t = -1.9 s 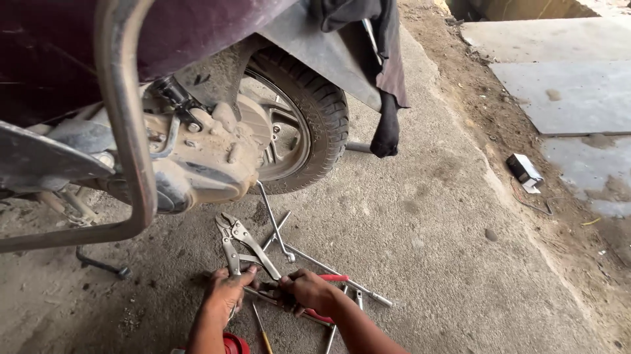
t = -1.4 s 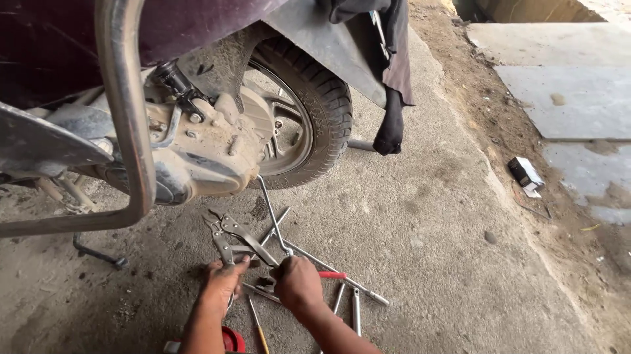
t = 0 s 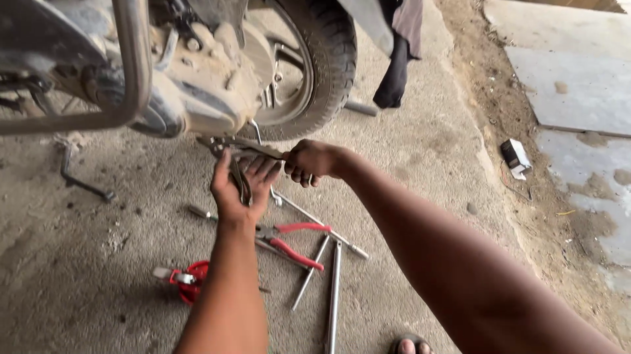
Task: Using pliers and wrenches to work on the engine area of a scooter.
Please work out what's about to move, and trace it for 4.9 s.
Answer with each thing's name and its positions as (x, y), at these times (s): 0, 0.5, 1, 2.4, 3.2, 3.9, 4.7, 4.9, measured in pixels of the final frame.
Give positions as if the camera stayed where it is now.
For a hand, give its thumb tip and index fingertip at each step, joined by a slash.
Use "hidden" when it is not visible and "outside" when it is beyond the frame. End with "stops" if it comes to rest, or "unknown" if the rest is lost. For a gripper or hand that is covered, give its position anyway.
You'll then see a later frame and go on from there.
silver locking pliers: (237, 157) (230, 184) (227, 180) (218, 195) (228, 174) (229, 174) (231, 178) (233, 177)
silver offset ring wrench: (259, 141) (259, 141) (259, 141) (269, 201) (257, 218) stops
left hand: (223, 151)/(249, 151) (245, 181)/(251, 173) (233, 179)/(244, 168) (212, 192)/(209, 191) (249, 184)/(245, 173) (247, 182)/(241, 180) (251, 188)/(245, 189) (250, 187)/(244, 189)
right hand: (281, 156)/(292, 177) (279, 207)/(290, 211) (268, 207)/(273, 218) (268, 211)/(286, 198) (278, 189)/(274, 211) (277, 200)/(279, 216) (274, 207)/(272, 222) (274, 217)/(282, 223)

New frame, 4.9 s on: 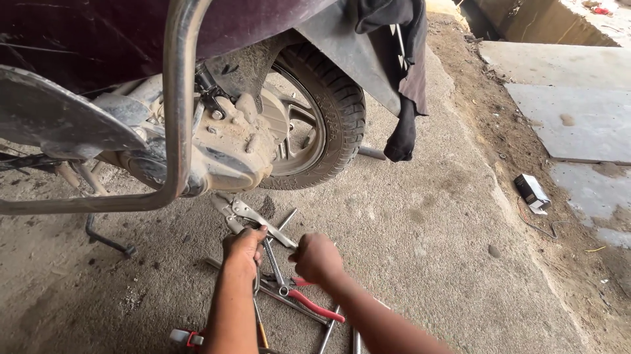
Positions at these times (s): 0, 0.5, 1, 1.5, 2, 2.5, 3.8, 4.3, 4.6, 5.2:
silver locking pliers: (248, 220) (247, 220) (242, 219) (247, 217) (246, 222) (247, 220) (249, 225) (252, 223) (270, 217) (252, 232)
left hand: (266, 229)/(260, 232) (263, 229)/(260, 231) (258, 228)/(254, 230) (263, 227)/(259, 225) (259, 230)/(254, 235) (264, 230)/(259, 234) (264, 229)/(260, 233) (263, 231)/(258, 235) (284, 221)/(279, 233) (262, 232)/(270, 236)
right hand: (290, 259)/(297, 265) (292, 247)/(287, 262) (286, 246)/(296, 259) (284, 252)/(288, 267) (286, 258)/(297, 267) (288, 257)/(307, 254) (294, 253)/(306, 264) (297, 255)/(302, 250) (286, 241)/(287, 256) (269, 236)/(278, 241)

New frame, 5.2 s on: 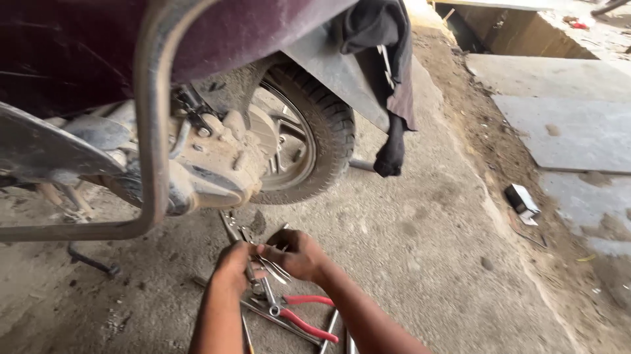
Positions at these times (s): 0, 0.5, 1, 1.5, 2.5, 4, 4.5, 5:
silver locking pliers: (242, 244) (262, 244) (280, 227) (265, 243) (281, 249) (256, 233) (252, 238) (246, 236)
left hand: (253, 243)/(261, 247) (273, 234)/(275, 239) (288, 227)/(290, 246) (268, 255)/(265, 258) (233, 217)/(233, 224) (228, 202)/(230, 196) (228, 173)/(229, 169) (232, 172)/(232, 166)
right hand: (257, 249)/(267, 253) (286, 251)/(295, 272) (284, 260)/(298, 255) (280, 222)/(285, 228) (275, 256)/(274, 258) (248, 244)/(268, 227) (240, 248)/(258, 231) (239, 263)/(256, 253)

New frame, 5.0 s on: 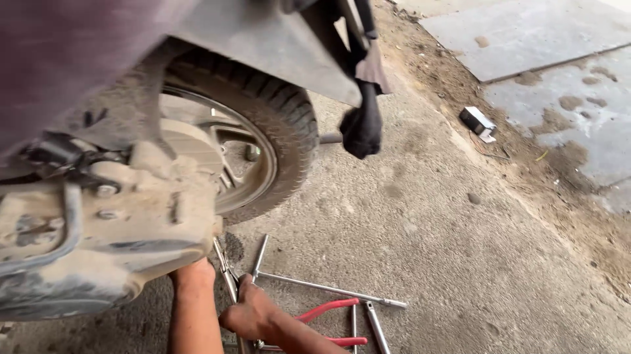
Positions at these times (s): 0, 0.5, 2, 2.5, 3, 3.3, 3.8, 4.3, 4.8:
silver locking pliers: (228, 277) (223, 279) (215, 272) (219, 266) (217, 266) (216, 269) (229, 278) (225, 291) (233, 290)
left hand: (176, 210)/(176, 200) (208, 194)/(209, 187) unknown
right hand: (230, 316)/(248, 290) (233, 310)/(242, 289) (207, 287)/(229, 259) (221, 275)/(216, 269) (217, 295)/(218, 290) (227, 299)/(232, 288) (240, 336)/(242, 313) outside outside/(272, 348)

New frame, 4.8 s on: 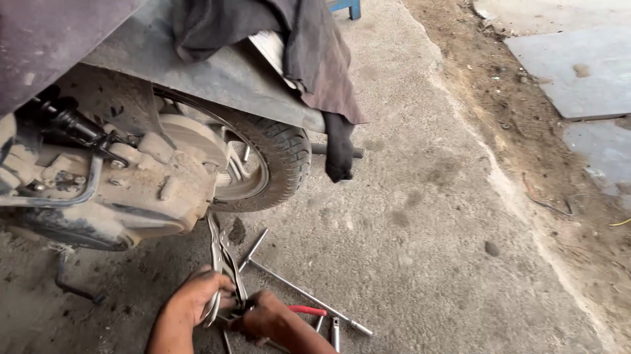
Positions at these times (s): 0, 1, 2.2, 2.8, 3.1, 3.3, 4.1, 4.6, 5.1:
silver locking pliers: (222, 261) (232, 247) (232, 250) (231, 241) (229, 242) (234, 239) (240, 262) stops
left hand: (229, 282)/(225, 276) (233, 264)/(248, 251) (234, 261)/(248, 254) (239, 257)/(237, 255) (237, 257)/(237, 253) (241, 256)/(238, 253) (262, 252)/(270, 253) (259, 244)/(262, 246) (258, 248)/(254, 241)
right hand: (228, 322)/(239, 318) (278, 247)/(278, 271) (262, 246)/(274, 249) (274, 243)/(280, 258) (276, 236)/(279, 260) (275, 241)/(281, 258) (261, 279)/(278, 283) (280, 259)/(288, 280) (278, 263)/(288, 271)

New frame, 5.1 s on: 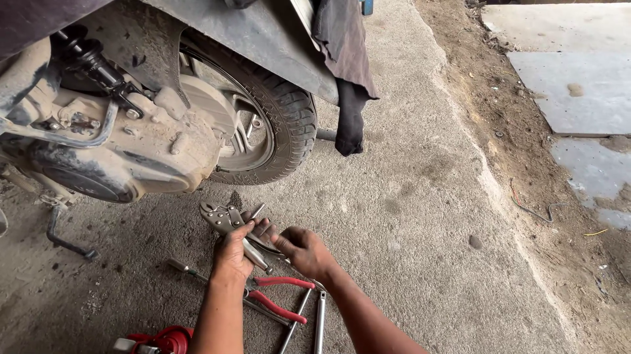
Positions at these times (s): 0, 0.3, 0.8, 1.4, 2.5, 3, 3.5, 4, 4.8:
silver locking pliers: (236, 231) (238, 229) (226, 230) (224, 229) (224, 230) (210, 237) (217, 234) (208, 232) (215, 231)
red-handled pliers: (268, 293) (268, 293) (268, 293) (268, 293) (268, 293) (268, 293) (270, 280) (256, 207) (296, 241)
left hand: (254, 222)/(250, 215) (254, 230)/(250, 215) (243, 222)/(243, 215) (237, 224)/(236, 217) (240, 219)/(236, 218) (217, 217)/(215, 225) (199, 220)/(208, 231) (194, 224)/(193, 235) (204, 219)/(209, 223)
right hand: (273, 236)/(281, 246) (287, 226)/(302, 223) (264, 255)/(276, 257) (253, 251)/(260, 279) (259, 247)/(268, 259) (258, 262)/(274, 279) (278, 289)/(293, 297) (273, 222)/(274, 230) (294, 249)/(294, 254)

